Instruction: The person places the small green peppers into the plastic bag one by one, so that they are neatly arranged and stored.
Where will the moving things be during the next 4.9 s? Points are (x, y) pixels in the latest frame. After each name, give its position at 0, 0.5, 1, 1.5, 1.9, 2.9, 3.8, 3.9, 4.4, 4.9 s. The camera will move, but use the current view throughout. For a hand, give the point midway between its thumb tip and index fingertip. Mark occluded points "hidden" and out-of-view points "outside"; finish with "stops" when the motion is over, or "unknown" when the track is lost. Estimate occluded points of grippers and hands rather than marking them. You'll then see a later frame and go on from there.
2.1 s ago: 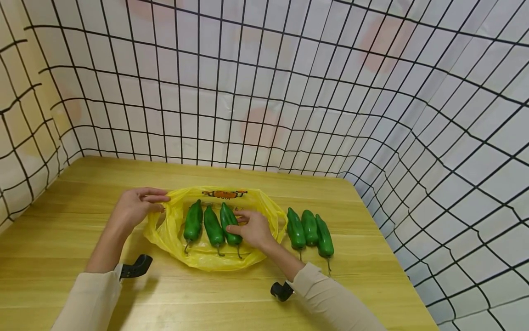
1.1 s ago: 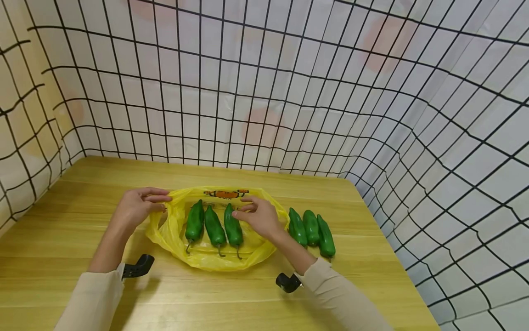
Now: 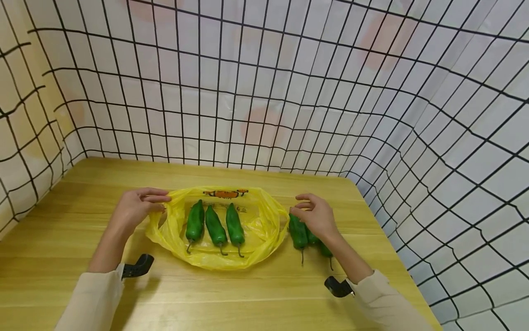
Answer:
slender green pepper with stem: (325, 247) (325, 247) (325, 247) (327, 238) (327, 237) (328, 224) (306, 209) (301, 206) (279, 197) (261, 203)
right hand: (295, 203) (314, 207) (328, 217) (329, 220) (330, 223) (329, 213) (307, 198) (303, 196) (282, 186) (264, 192)

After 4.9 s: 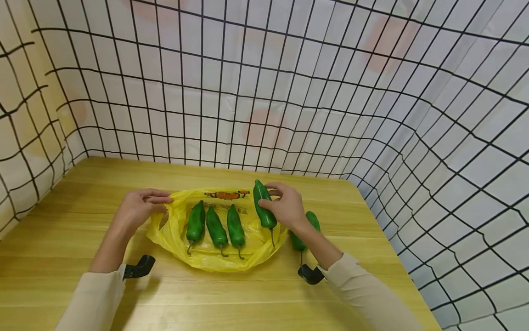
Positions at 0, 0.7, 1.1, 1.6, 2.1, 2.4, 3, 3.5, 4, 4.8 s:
slender green pepper with stem: (264, 205) (253, 216) (252, 219) (251, 223) (248, 227) (246, 227) (246, 224) (243, 228) stops
right hand: (266, 193) (255, 205) (254, 205) (252, 209) (249, 212) (248, 210) (248, 209) (244, 217) stops

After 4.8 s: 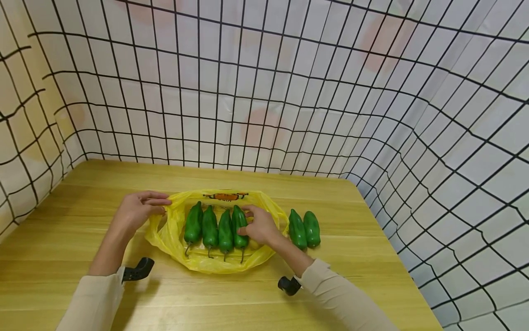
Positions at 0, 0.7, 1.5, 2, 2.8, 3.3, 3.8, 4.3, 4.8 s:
right hand: (243, 219) (246, 221) (264, 201) (285, 199) (311, 210) (319, 216) (318, 220) stops

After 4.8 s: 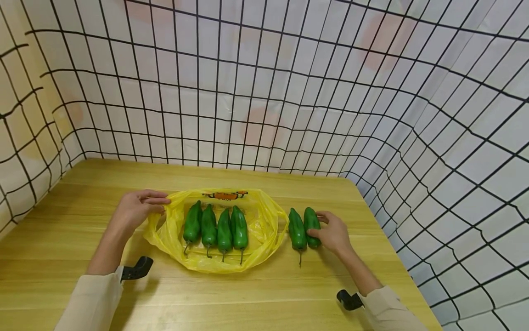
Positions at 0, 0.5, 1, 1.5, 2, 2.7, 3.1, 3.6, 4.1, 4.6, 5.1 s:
stemless green pepper: (312, 227) (310, 219) (301, 205) (276, 206) (258, 217) (254, 224) (255, 227) stops
right hand: (316, 220) (315, 214) (306, 201) (280, 201) (260, 212) (254, 219) (255, 221) (253, 222) (255, 223) (255, 221) (266, 208)

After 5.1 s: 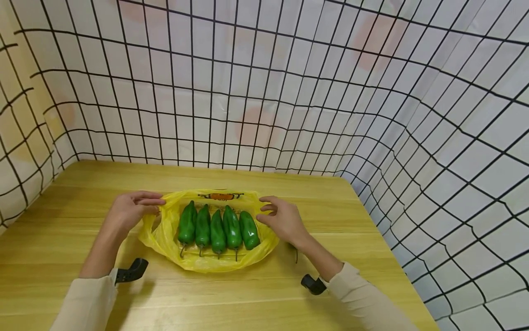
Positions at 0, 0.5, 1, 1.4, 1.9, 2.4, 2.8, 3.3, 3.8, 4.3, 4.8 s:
pointed green pepper with stem: (292, 228) (292, 228) (292, 228) (292, 228) (292, 228) (291, 228) (292, 228) (290, 227) (291, 224) (293, 211) (281, 200)
right hand: (262, 208) (281, 206) (296, 210) (297, 216) (293, 217) (293, 218) (295, 219) (294, 220) (296, 215) (299, 205) (288, 193)

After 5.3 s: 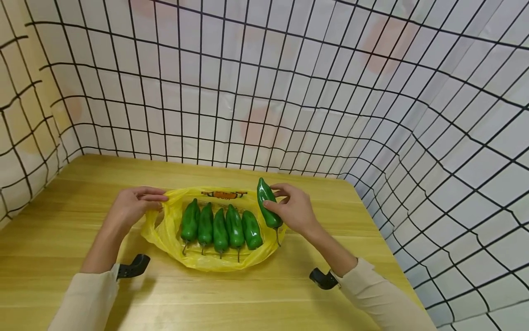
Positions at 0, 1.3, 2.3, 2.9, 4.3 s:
pointed green pepper with stem: (269, 204) (239, 222) (234, 224) (232, 224) (230, 225)
right hand: (270, 195) (240, 212) (235, 213) stops

